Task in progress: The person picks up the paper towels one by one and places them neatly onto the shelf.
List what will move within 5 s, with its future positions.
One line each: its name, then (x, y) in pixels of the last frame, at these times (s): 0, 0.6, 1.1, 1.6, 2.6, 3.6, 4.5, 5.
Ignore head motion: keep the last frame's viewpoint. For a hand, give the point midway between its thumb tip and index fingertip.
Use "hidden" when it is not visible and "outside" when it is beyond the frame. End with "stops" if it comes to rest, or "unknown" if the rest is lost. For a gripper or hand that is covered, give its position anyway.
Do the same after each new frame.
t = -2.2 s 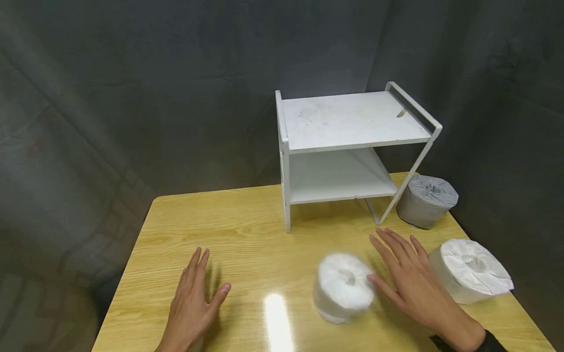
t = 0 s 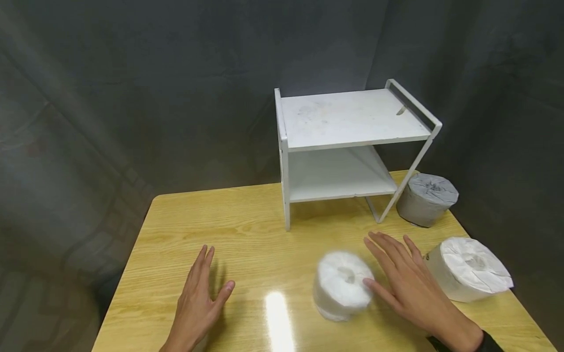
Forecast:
right hand: (371, 261) (369, 265) (368, 266) (364, 268) (359, 272) (356, 277) (350, 281) (347, 284)

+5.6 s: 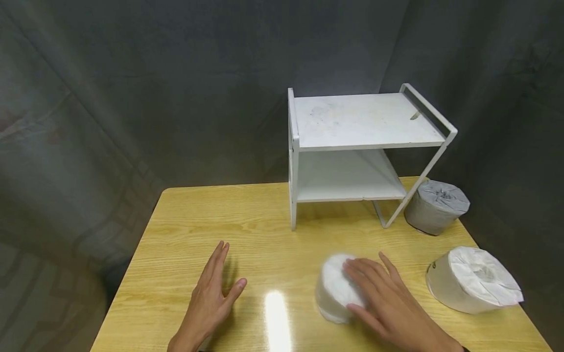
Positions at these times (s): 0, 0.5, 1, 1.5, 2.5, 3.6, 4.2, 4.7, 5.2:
right hand: (350, 289) (349, 291) (346, 293) (345, 294) (343, 293) (338, 294) stops

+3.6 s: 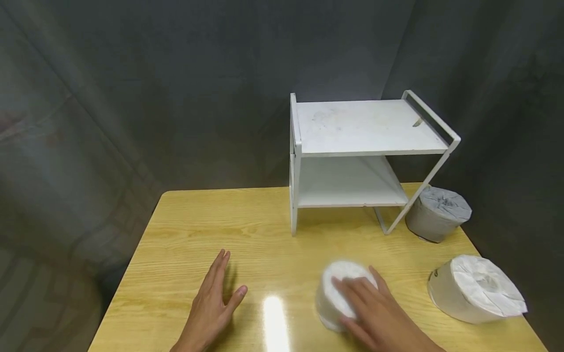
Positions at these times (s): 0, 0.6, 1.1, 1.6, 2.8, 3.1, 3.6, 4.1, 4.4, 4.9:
left hand: (238, 270) (236, 270) (236, 266) (240, 258) (255, 241) (259, 236) (263, 230) (267, 226) (267, 224) (271, 220)

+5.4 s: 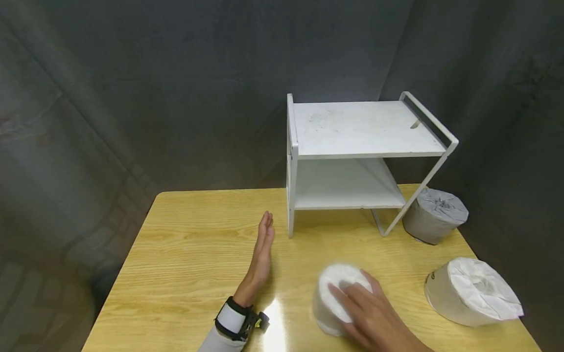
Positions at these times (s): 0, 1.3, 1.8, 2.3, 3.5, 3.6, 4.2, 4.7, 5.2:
white wrapped paper roll: (342, 298) (342, 298) (342, 298) (344, 294) (351, 281) (353, 279) (364, 260) (366, 246) (366, 235)
left hand: (270, 220) (281, 217) (287, 216) (290, 213) (289, 208) stops
right hand: (337, 307) (339, 307) (339, 306) (341, 304) (351, 291) (353, 288) (366, 267) (368, 252) (370, 241)

